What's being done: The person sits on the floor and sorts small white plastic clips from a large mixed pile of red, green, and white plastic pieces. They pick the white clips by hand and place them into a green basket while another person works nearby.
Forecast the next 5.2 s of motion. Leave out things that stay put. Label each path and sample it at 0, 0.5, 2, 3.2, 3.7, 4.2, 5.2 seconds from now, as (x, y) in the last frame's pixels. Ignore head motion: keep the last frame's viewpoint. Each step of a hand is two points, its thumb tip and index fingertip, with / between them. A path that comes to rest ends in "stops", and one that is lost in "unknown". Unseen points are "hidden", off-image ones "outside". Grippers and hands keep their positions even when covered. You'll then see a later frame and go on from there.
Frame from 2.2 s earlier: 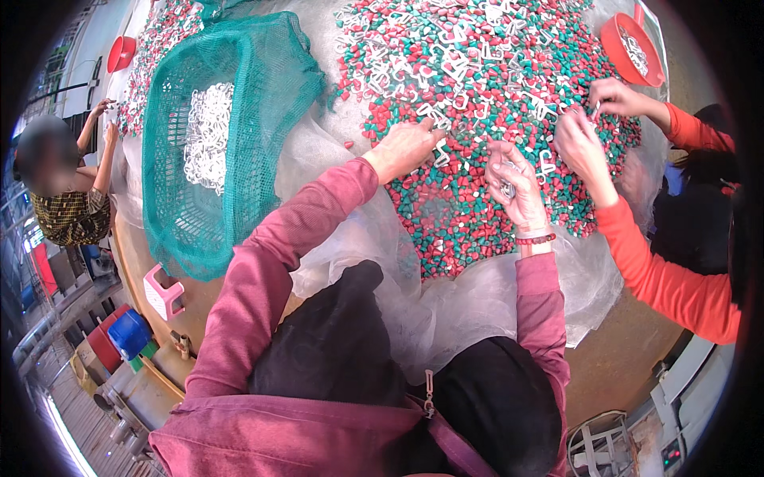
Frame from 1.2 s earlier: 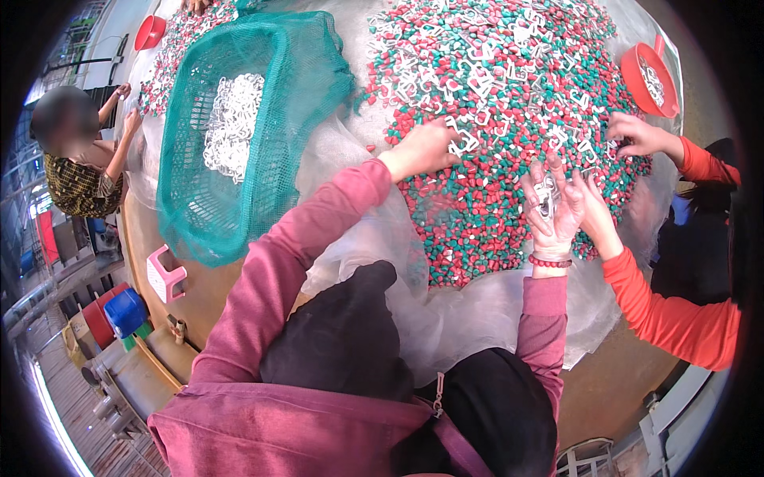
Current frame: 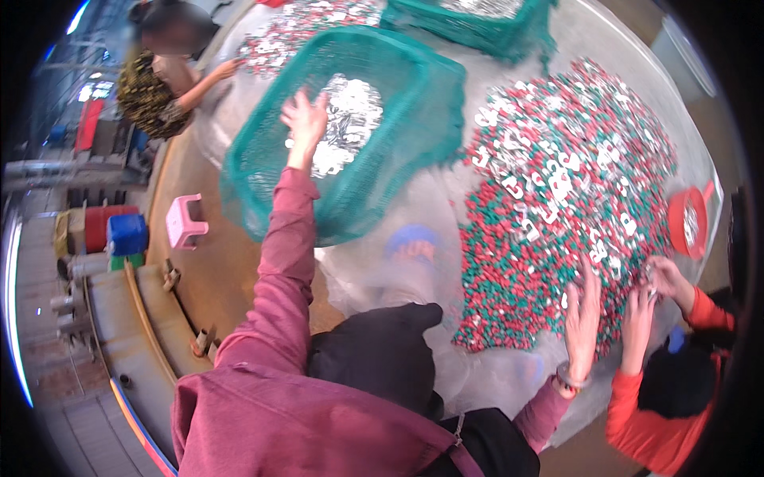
handful of white clips: hidden hidden (552, 291) hidden (545, 313) (552, 311) (563, 308)
left hand: (324, 89)/(311, 78) (512, 211)/(539, 182) (513, 238)/(502, 228) (527, 205)/(521, 217) (503, 234)/(514, 227) (537, 194)/(552, 211) (528, 171)/(520, 193)
right hand: (574, 285)/(585, 256) (524, 252)/(548, 222) (567, 293)/(560, 280) (509, 294)/(515, 288) (554, 310)/(551, 305) (561, 242)/(570, 240) (559, 305)/(568, 303)

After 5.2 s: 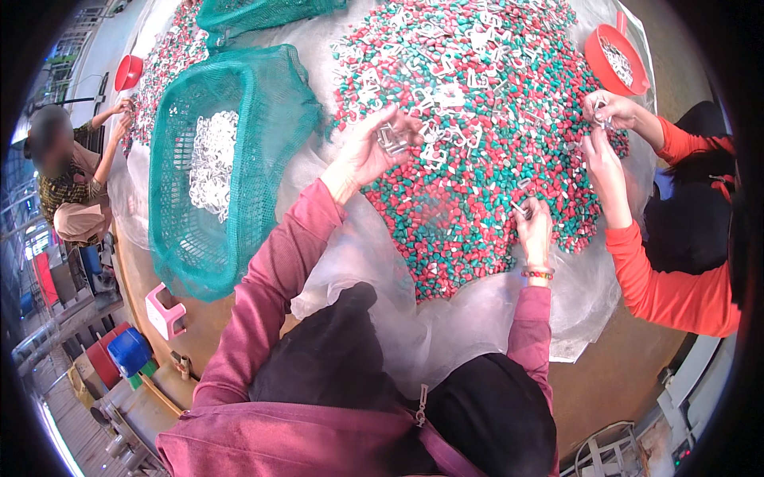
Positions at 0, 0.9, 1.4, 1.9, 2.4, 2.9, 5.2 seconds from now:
handful of white clips: (393, 140) (397, 151) (400, 158) (394, 151) (388, 144) (383, 137) (406, 148)
handful of white clips: (523, 211) (520, 197) (526, 211) (509, 181) (471, 164) (492, 202) (503, 215)
left hand: (389, 102)/(393, 128) (447, 162)/(429, 150) (420, 141)/(418, 137) (424, 163)/(419, 144) (434, 171)/(427, 156) (391, 110)/(403, 121) (424, 153)/(428, 148)
right hand: (517, 210)/(525, 203) (511, 196)/(517, 187) (549, 192)/(533, 196) (508, 159)/(493, 144) (477, 178)/(474, 163) (498, 192)/(491, 197) (504, 191)/(493, 185)

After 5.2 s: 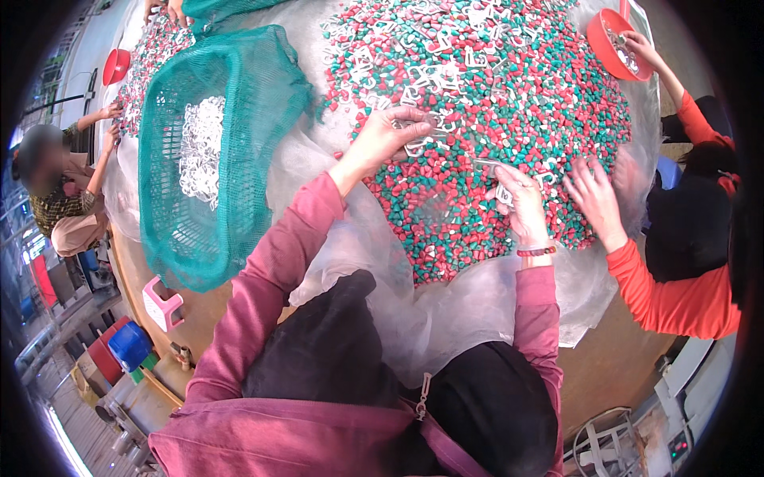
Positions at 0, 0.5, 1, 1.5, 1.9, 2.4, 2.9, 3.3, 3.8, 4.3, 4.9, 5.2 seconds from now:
handful of white clips: (403, 124) (450, 195) (178, 134) hidden hidden hidden hidden hidden hidden hidden hidden hidden
handful of white clips: (504, 194) (453, 193) hidden hidden hidden hidden hidden hidden hidden hidden hidden hidden
handful of white clips: hidden hidden hidden hidden hidden (487, 172) (483, 198) (462, 187) (479, 188) (494, 199) (513, 213) (504, 216)
left hand: (422, 129)/(426, 125) (453, 157)/(466, 165) (166, 118)/(193, 101) (352, 88)/(362, 45) (408, 113)/(414, 84) (439, 163)/(442, 153) (434, 163)/(436, 156) (444, 168)/(446, 158) (446, 169)/(458, 154) (417, 171)/(406, 154) (427, 137)/(430, 131) (434, 143)/(423, 132)
right hand: (505, 169)/(494, 163) (451, 198)/(439, 168) (521, 170)/(519, 142) (448, 144)/(433, 99) (461, 174)/(458, 159) (497, 181)/(493, 170) (497, 190)/(484, 168) (473, 178)/(460, 179) (492, 174)/(486, 176) (474, 195)/(463, 193) (521, 203)/(511, 203) (497, 201)/(487, 192)

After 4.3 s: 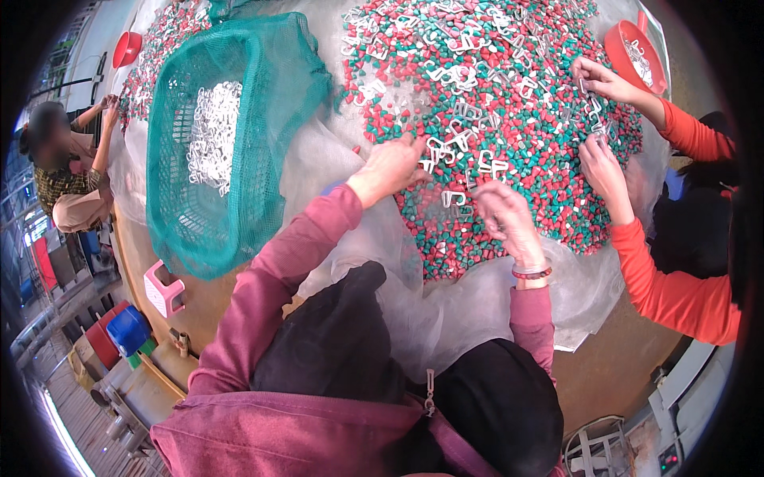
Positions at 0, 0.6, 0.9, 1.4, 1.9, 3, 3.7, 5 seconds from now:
handful of white clips: (507, 202) (526, 217) (515, 219) (506, 221) (512, 199) hidden (513, 163) hidden
left hand: (431, 170)/(420, 152) (443, 137)/(446, 131) (450, 143)/(439, 131) (445, 133)/(443, 124) (436, 107)/(438, 122) (462, 137)/(459, 119) (451, 116)/(460, 119) (435, 132)/(433, 117)
right hand: (487, 197)/(476, 195) (534, 208)/(524, 207) (510, 204)/(500, 194) (503, 209)/(507, 206) (511, 178)/(517, 184) (486, 183)/(491, 173) (499, 156)/(501, 149) (479, 118)/(481, 102)

